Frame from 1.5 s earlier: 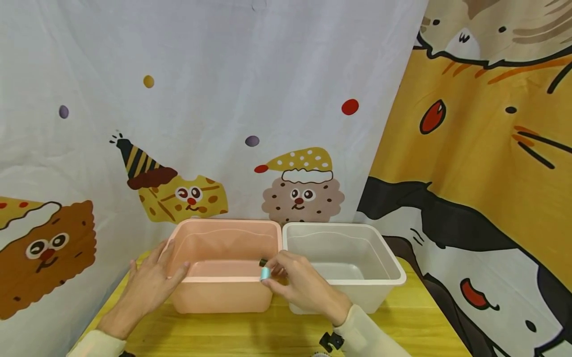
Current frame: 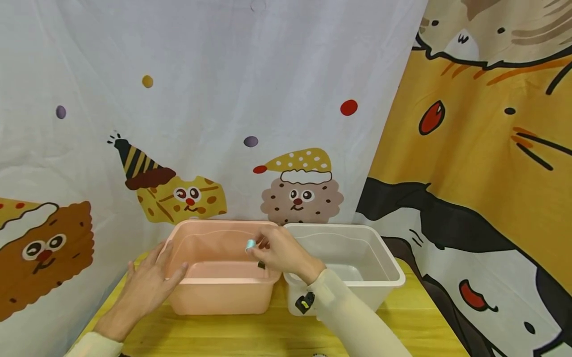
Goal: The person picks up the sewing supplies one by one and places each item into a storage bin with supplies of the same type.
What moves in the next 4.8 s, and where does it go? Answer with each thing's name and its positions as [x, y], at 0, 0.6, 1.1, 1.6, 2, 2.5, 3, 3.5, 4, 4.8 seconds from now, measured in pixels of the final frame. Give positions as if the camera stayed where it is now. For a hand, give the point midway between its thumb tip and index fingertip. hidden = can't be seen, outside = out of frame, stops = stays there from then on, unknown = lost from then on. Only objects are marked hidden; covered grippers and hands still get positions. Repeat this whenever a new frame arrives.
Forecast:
light blue thread spool: [250, 244] [247, 242] [240, 240] [239, 238] [236, 239] hidden hidden hidden hidden hidden
right hand: [250, 250] [246, 248] [239, 245] [238, 245] [235, 245] [231, 242] [232, 241] [236, 243] [241, 244] [251, 254]

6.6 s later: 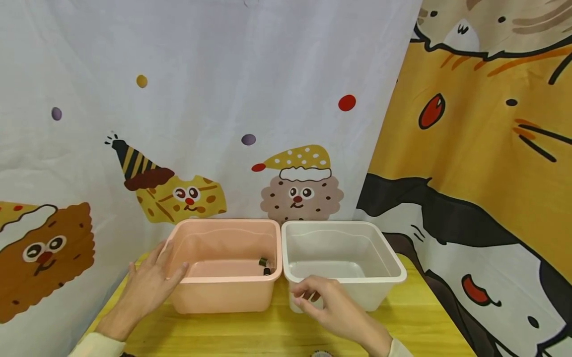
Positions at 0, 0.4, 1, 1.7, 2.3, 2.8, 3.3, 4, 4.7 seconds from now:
white thread spool: hidden hidden hidden [359, 329] [359, 329] [359, 325] [357, 323] [357, 323] [352, 320]
right hand: [294, 301] [308, 306] [331, 313] [353, 320] [362, 326] [361, 328] [359, 330] [359, 330] [354, 327]

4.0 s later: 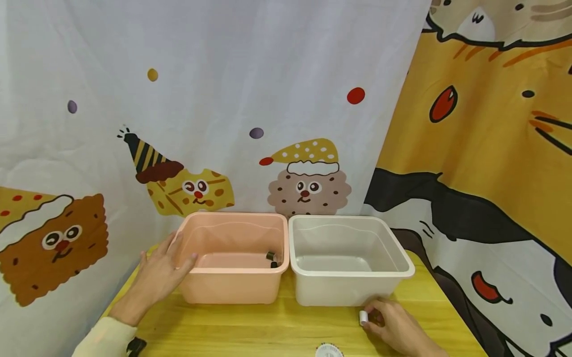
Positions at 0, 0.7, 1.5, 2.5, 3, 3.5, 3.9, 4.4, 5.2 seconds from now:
white thread spool: [364, 317] [358, 314] [346, 310] [324, 306] [313, 302] [299, 296] [289, 288] [281, 265] [264, 237]
right hand: [365, 325] [360, 321] [348, 319] [327, 313] [316, 308] [302, 303] [292, 293] [283, 271] [267, 240]

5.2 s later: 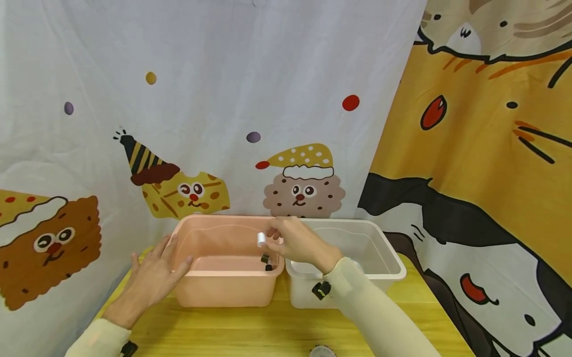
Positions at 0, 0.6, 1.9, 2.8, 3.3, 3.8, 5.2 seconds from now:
white thread spool: [261, 239] [247, 233] hidden hidden hidden hidden hidden
right hand: [264, 242] [248, 237] [251, 235] [266, 247] [280, 266] [296, 285] outside

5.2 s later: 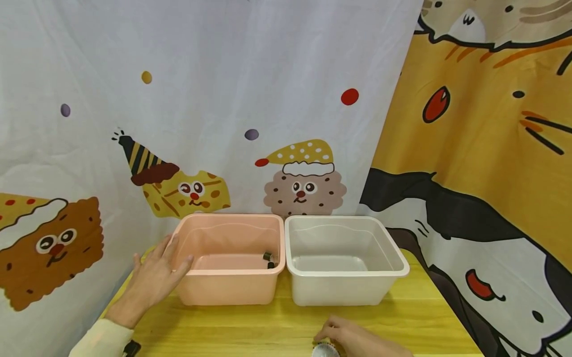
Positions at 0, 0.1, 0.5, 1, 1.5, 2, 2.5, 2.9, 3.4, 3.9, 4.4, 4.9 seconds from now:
round white wheel of sewing pins: [325, 352] [325, 352] [325, 351] [324, 349] [324, 346] [322, 338] [323, 322] [322, 308] [321, 282] [326, 255] [331, 244] [329, 247]
right hand: outside outside outside outside [321, 356] [321, 334] [322, 316] [321, 303] [321, 278] [327, 249] [330, 238] [326, 238]

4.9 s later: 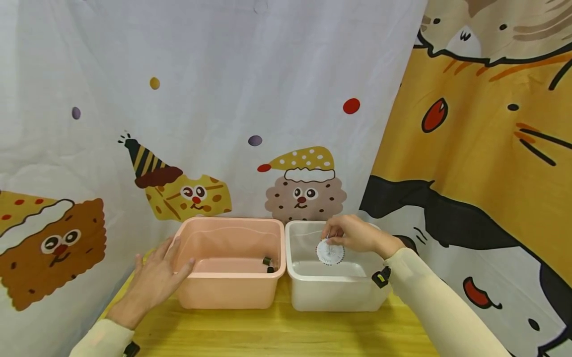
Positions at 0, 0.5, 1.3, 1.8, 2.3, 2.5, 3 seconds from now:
round white wheel of sewing pins: [330, 252] [327, 255] [321, 262] [315, 274] stops
right hand: [327, 242] [324, 247] [320, 255] [319, 250] [319, 250] [322, 250] [329, 253]

